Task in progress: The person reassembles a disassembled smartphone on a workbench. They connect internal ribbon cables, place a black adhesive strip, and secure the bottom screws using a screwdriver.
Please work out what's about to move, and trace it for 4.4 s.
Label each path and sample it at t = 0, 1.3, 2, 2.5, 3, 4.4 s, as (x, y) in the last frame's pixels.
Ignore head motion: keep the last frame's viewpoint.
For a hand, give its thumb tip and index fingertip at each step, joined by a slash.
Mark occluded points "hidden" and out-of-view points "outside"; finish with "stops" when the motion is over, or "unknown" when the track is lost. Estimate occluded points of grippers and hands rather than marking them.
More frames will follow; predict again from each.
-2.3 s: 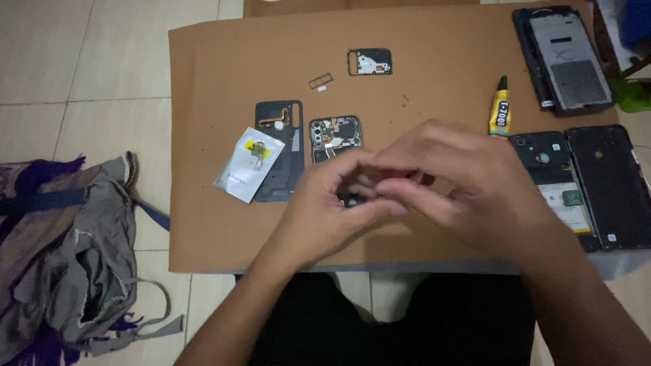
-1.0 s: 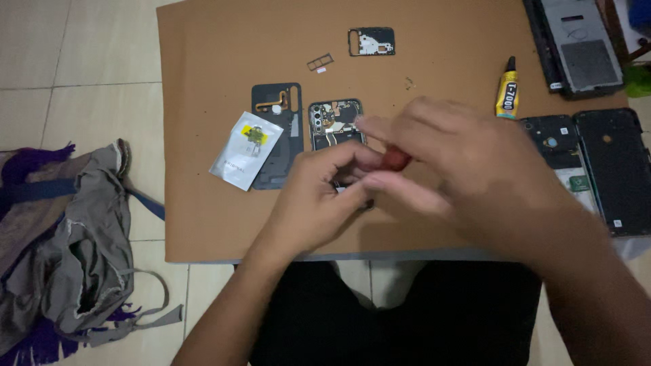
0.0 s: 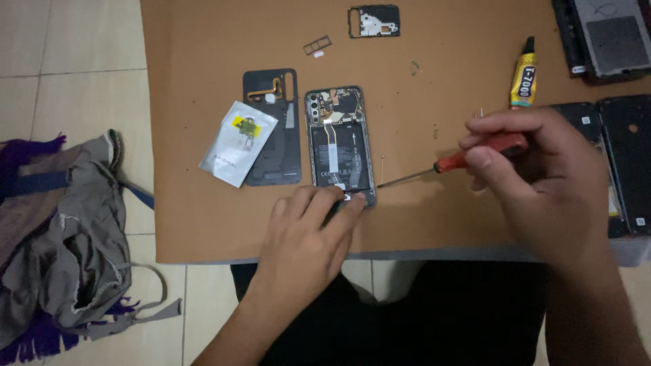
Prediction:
red-handled screwdriver: (463, 160) (422, 175) (399, 170) (380, 166) (380, 181) hidden
left hand: (347, 230)/(361, 198) (350, 237)/(365, 197) (367, 197)/(367, 172) (372, 193)/(379, 176) (377, 195)/(380, 180) (371, 194)/(370, 173)
right hand: (473, 151)/(477, 127) (392, 193)/(413, 161) (366, 177)/(398, 170) (361, 199)/(370, 155) (383, 202)/(371, 170) (364, 190)/(374, 159)

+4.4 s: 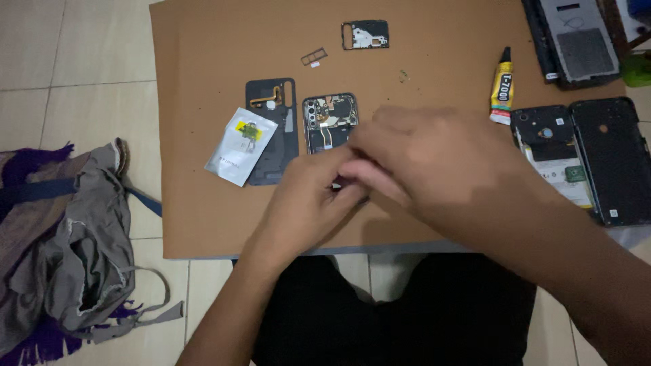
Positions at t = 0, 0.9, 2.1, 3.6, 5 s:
red-handled screwdriver: hidden (371, 141) (510, 136) (440, 167) (452, 168)
tiny screw: hidden hidden (430, 141) (347, 184) (362, 174)
left hand: (365, 185)/(365, 166) (362, 173)/(360, 150) (345, 206)/(346, 185) (325, 180)/(334, 169) (299, 110)/(364, 104)
right hand: (358, 179)/(367, 151) (357, 166)/(353, 133) (547, 125)/(556, 115) (492, 155)/(484, 147) (493, 157)/(499, 150)

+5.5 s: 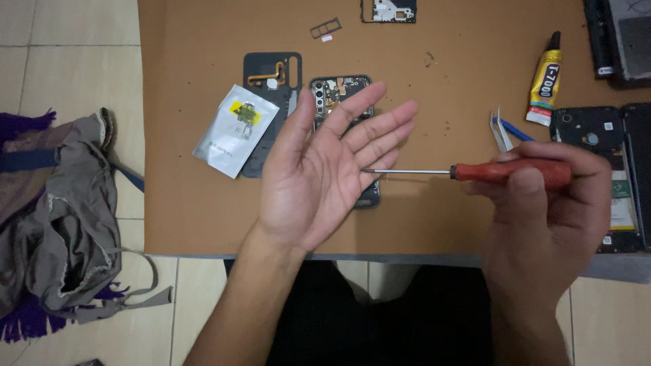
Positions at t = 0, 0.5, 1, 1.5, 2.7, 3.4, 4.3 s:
red-handled screwdriver: (472, 172) (494, 169) (501, 179) (509, 179) (494, 175) (444, 138) (361, 164)
tiny screw: (364, 171) (378, 162) (379, 163) (383, 164) (374, 167) hidden hidden
left hand: (299, 94)/(383, 86) (337, 118)/(375, 107) (367, 169)/(371, 168) (362, 164)/(370, 167) (364, 170)/(366, 170) (332, 180)/(333, 161) (309, 215)/(306, 198)
right hand: (528, 169)/(533, 157) (559, 175)/(557, 157) (571, 197)/(572, 178) (577, 198)/(567, 178) (558, 172)/(564, 158) (481, 119)/(505, 92) (352, 184)/(359, 138)

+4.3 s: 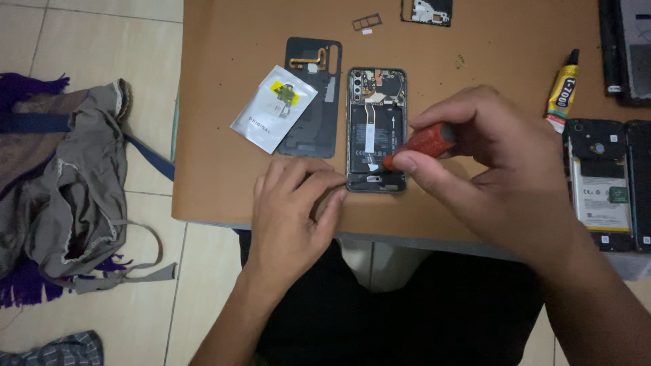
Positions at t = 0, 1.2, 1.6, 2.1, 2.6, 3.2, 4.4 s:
red-handled screwdriver: (415, 146) (405, 152) (401, 152) (401, 151) (399, 153) (400, 156) (432, 142)
left hand: (341, 196)/(341, 180) (343, 197)/(342, 185) (342, 202)/(346, 187) (336, 211)/(347, 192) (332, 217)/(346, 190) (345, 196)/(346, 186) (355, 193)/(348, 174)
right hand: (404, 164)/(416, 122) (388, 169)/(403, 129) (382, 171)/(399, 131) (381, 168)/(398, 131) (381, 172)/(397, 135) (379, 174)/(398, 139) (433, 141)/(465, 108)

